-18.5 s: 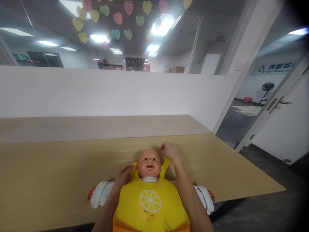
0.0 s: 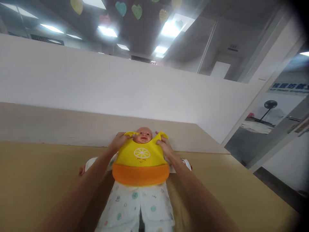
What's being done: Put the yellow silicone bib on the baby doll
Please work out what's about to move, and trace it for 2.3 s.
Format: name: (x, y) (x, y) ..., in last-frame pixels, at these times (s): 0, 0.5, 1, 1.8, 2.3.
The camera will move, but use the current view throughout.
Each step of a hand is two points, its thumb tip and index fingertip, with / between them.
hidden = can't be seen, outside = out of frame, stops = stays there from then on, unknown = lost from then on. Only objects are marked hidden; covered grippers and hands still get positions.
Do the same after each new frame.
yellow silicone bib: (141, 159) (141, 163) (141, 165) (142, 168) (142, 170)
baby doll in white pajamas: (141, 188) (141, 188) (141, 188) (142, 172) (141, 172)
right hand: (157, 143)/(156, 142) (156, 149)/(154, 148) (155, 139)/(152, 140) (151, 141)/(149, 136) (147, 143)/(145, 141)

